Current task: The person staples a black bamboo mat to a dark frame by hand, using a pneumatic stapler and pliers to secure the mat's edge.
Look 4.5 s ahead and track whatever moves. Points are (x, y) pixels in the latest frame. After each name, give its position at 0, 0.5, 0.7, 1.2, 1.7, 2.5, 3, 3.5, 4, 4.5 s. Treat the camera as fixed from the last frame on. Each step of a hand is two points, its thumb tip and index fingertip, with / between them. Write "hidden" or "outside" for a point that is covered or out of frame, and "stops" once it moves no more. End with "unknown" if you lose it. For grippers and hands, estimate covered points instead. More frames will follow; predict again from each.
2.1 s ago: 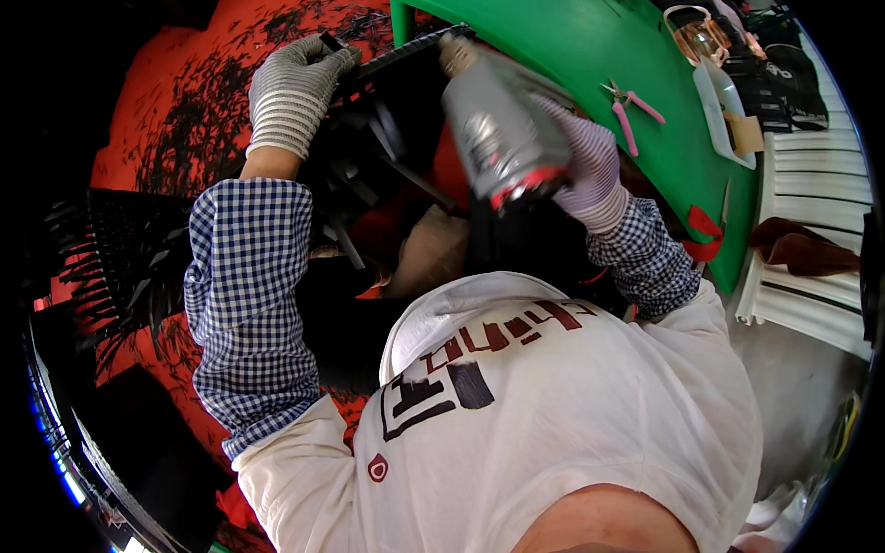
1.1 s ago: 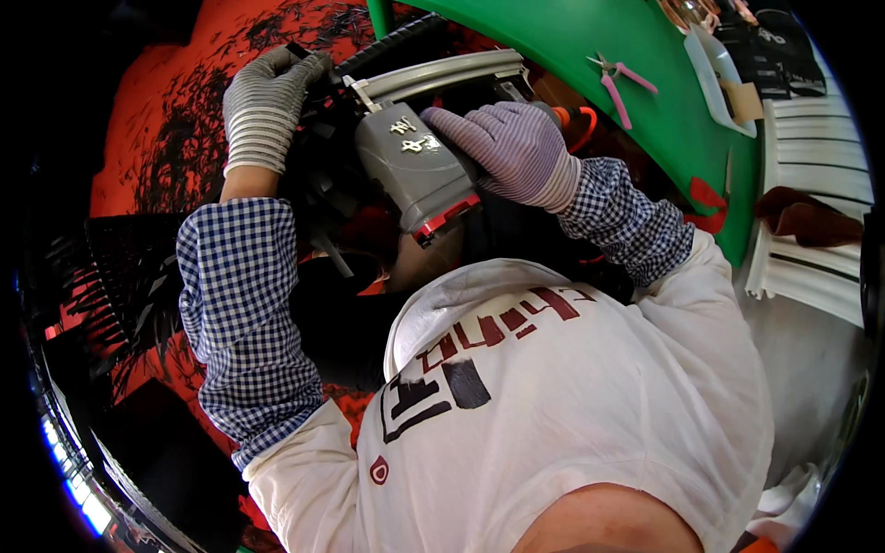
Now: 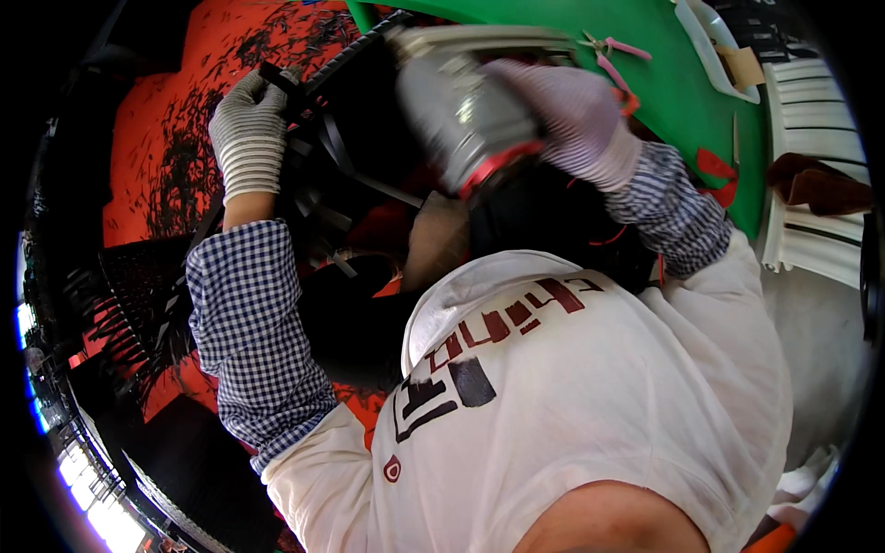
grey pneumatic stapler: (477, 104) (684, 67) (677, 65) (616, 54) stops
pink-handled pliers: (608, 54) (608, 54) (609, 53) (474, 20) (277, 113) (576, 39) stops
black woven mat on frame: (346, 138) (369, 129) (351, 131) (338, 150) (334, 169) (350, 155) (340, 178) (361, 164) (361, 160) (352, 173)
left hand: (302, 68)/(289, 80) (330, 111)/(293, 116) (328, 118)/(287, 113) (324, 128)/(279, 111) (325, 128)/(278, 111) (327, 125)/(310, 98) (345, 123)/(314, 110) (333, 130)/(311, 116) (331, 124)/(323, 104) (338, 120)/(340, 106)
right hand: (515, 114)/(503, 62) (672, 82)/(696, 74) (630, 71)/(635, 23) (526, 32)/outside (354, 87)/(321, 37) (441, 92)/(422, 50) (316, 100)/(314, 87) (285, 93)/(321, 80) (304, 77)/(308, 74) (368, 148)/(349, 134)

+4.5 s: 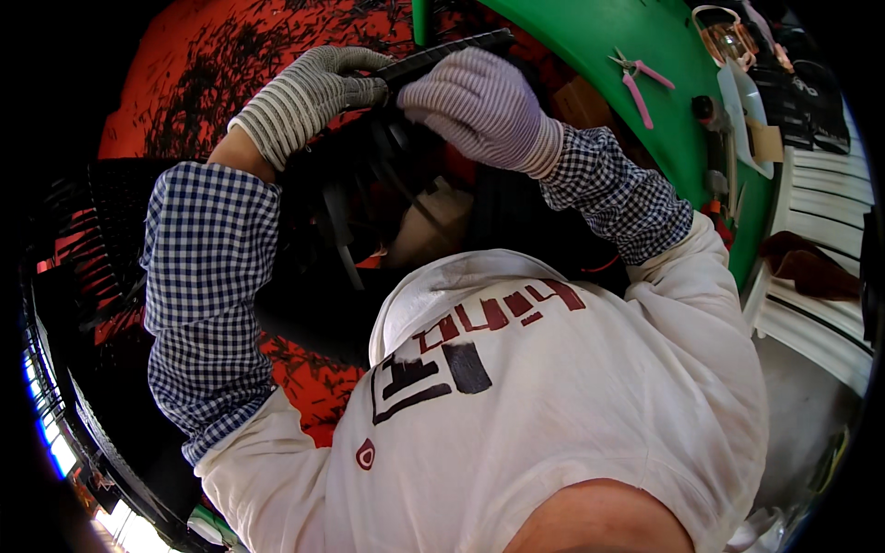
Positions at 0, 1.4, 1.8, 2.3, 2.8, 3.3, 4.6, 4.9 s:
grey pneumatic stapler: (715, 135) hidden (709, 123) (743, 108) (461, 128) (457, 154) (707, 123) (698, 115)
black woven mat on frame: (387, 145) (392, 106) (387, 104) (396, 110) (363, 120) (369, 113) (391, 110) (382, 102)
left hand: (385, 86)/(388, 73) (369, 62)/(352, 50) (363, 53)/(355, 45) (363, 47)/(354, 47) (366, 47)/(356, 50) (372, 46)/(355, 51) (359, 51)/(333, 51) (365, 86)/(320, 60)
right hand: (414, 123)/(399, 104) (686, 71)/(702, 68) (699, 134)/(720, 129) (724, 103)/(715, 101) (463, 175)/(464, 101) (467, 195)/(457, 130) (687, 121)/(716, 120) (625, 90)/(641, 57)

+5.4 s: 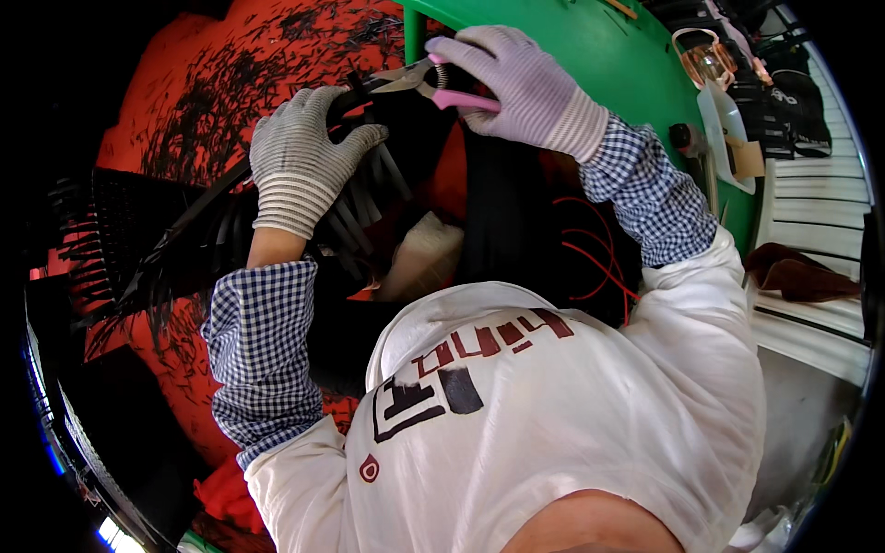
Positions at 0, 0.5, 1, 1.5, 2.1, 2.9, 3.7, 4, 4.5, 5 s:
pink-handled pliers: (429, 80) (465, 62) (581, 94) (627, 114) stops
black woven mat on frame: (387, 155) (384, 159) (395, 160) (365, 194) (392, 170) (395, 189) (394, 200) (392, 199) (386, 191) (385, 175)
left hand: (374, 129)/(335, 92) (366, 122)/(337, 96) (373, 119)/(347, 110) (360, 136)/(334, 121) (366, 134)/(361, 104) (375, 132)/(375, 103) (375, 128)/(380, 111) (342, 124)/(353, 110) (353, 135)/(351, 114) (358, 122)/(334, 108)
right hand: (465, 97)/(437, 42) (476, 65)/(470, 30) (553, 82)/(562, 52) (348, 117)/(339, 107) (338, 101)/(354, 95) (404, 126)/(396, 114) (398, 160)/(376, 153) (394, 168)/(369, 164) (380, 131)/(370, 121) (350, 64)/(356, 73)

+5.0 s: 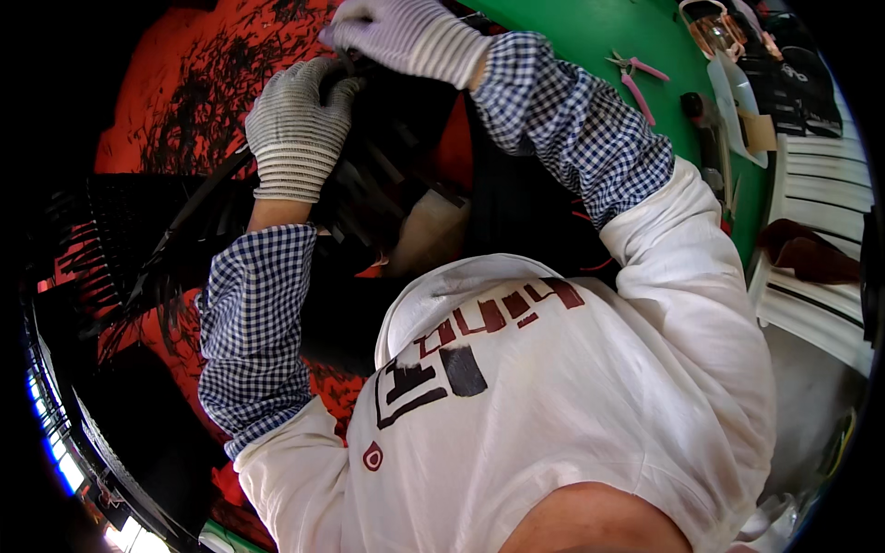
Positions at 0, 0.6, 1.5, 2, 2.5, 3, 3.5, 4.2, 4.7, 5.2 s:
grey pneumatic stapler: (704, 129) (705, 123) (577, 64) (438, 139) (443, 137) (450, 137) (637, 97) hidden hidden (684, 100)
pink-handled pliers: (632, 75) (632, 75) (632, 75) (632, 75) (632, 75) (632, 75) (632, 75) (624, 69) (630, 57) (398, 52)
black woven mat on frame: (384, 131) (385, 106) (381, 101) (347, 106) (345, 106) (346, 106) (393, 97) (369, 109) (376, 117) (365, 134)
left hand: (354, 77)/(328, 66) (355, 58)/(337, 55) (351, 42)/(333, 45) (348, 40)/(329, 41) (346, 37)/(328, 39) (349, 34)/(329, 40) (351, 31)/(327, 47) (328, 91)/(299, 66) (338, 93)/(315, 67) (327, 87)/(314, 70)
right hand: (344, 17)/(351, 28) (695, 135)/(715, 131) (562, 97)/(577, 56) (450, 168)/(434, 109) (458, 164)/(441, 106) (459, 155)/(448, 103) (623, 116)/(645, 75) (636, 95)/(653, 51) (625, 69)/(633, 43) (413, 63)/(387, 17)

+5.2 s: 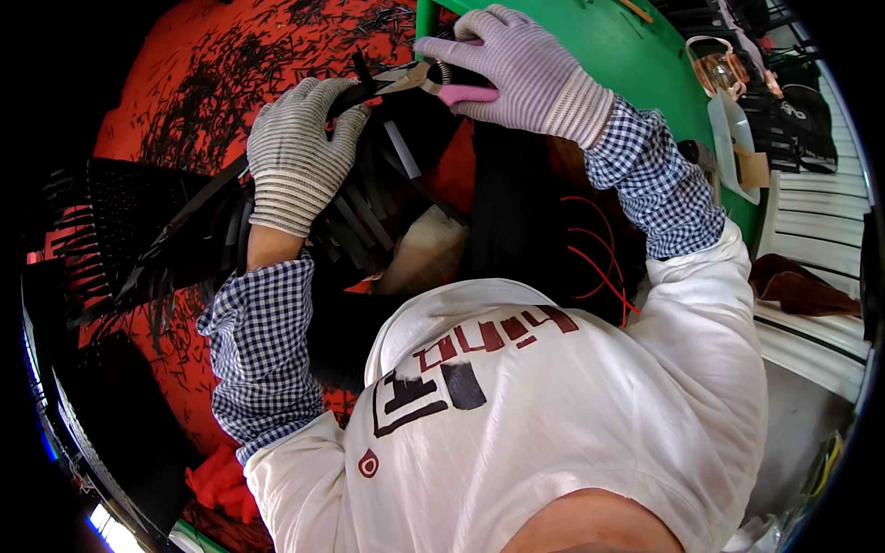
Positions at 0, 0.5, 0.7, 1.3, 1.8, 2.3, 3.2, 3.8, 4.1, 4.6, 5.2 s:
pink-handled pliers: (431, 79) (580, 46) (616, 95) (648, 123) stops
black woven mat on frame: (390, 155) (397, 144) (393, 150) (399, 162) (388, 182) (393, 168) (403, 174) (413, 194) (412, 191) (416, 179) (419, 151)
left hand: (359, 104)/(346, 84) (364, 99)/(352, 85) (360, 111)/(341, 90) (380, 112)/(368, 90) (375, 133)/(353, 111) (359, 131)/(351, 108) (367, 123)/(376, 98) (402, 133)/(404, 105) (402, 121)/(408, 100) (389, 122)/(387, 93) (386, 107)/(371, 85)
right hand: (447, 92)/(428, 43) (565, 56)/(580, 19) (604, 97)/(622, 75) (402, 120)/(396, 104) (373, 108)/(383, 98) (343, 66)/(374, 72) (402, 209)/(395, 190) (432, 152)/(408, 142) (418, 142)/(391, 135) (428, 120)/(422, 107) (564, 14)/(561, 14)

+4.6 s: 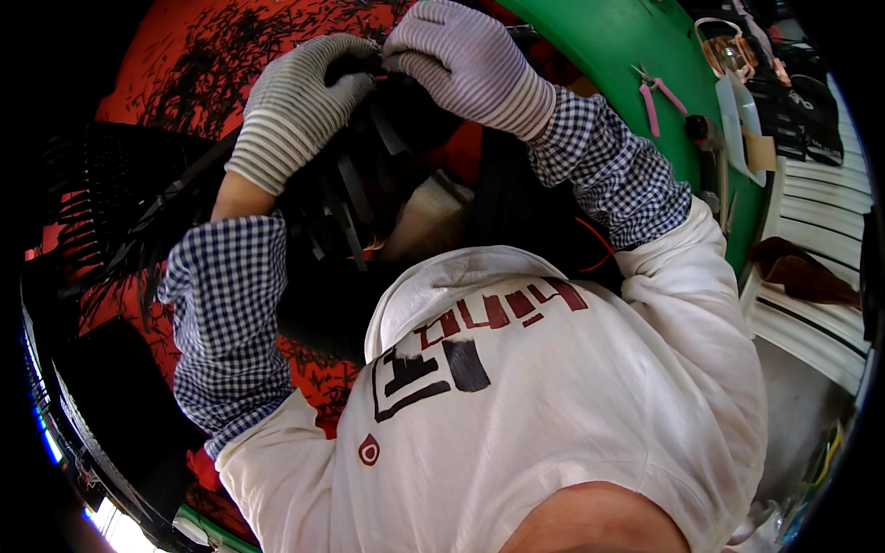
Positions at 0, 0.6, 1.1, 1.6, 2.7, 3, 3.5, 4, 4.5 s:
grey pneumatic stapler: (705, 149) (705, 149) (702, 141) (734, 135) (451, 117) (459, 119) (652, 81) (716, 120) (716, 120)
pink-handled pliers: (653, 91) (653, 91) (653, 91) (653, 91) (653, 91) (653, 91) (653, 91) (653, 91) (617, 47)
black woven mat on frame: (390, 131) (393, 102) (377, 69) (382, 70) (353, 103) (354, 106) (382, 86) (394, 80) (385, 78)
left hand: (360, 74)/(359, 46) (356, 56)/(340, 35) (335, 35)/(327, 10) (341, 15)/(335, 7) (352, 18)/(341, 22) (355, 16)/(342, 19) (352, 11)/(334, 11) (367, 51)/(316, 34) (372, 48)/(327, 27)
right hand: (400, 62)/(393, 48) outside (681, 140)/(706, 132) (721, 151)/(741, 148) (479, 145)/(458, 86) (487, 132)/(466, 88) (643, 111)/(665, 80) (671, 108)/(698, 92) (612, 64)/(614, 23)

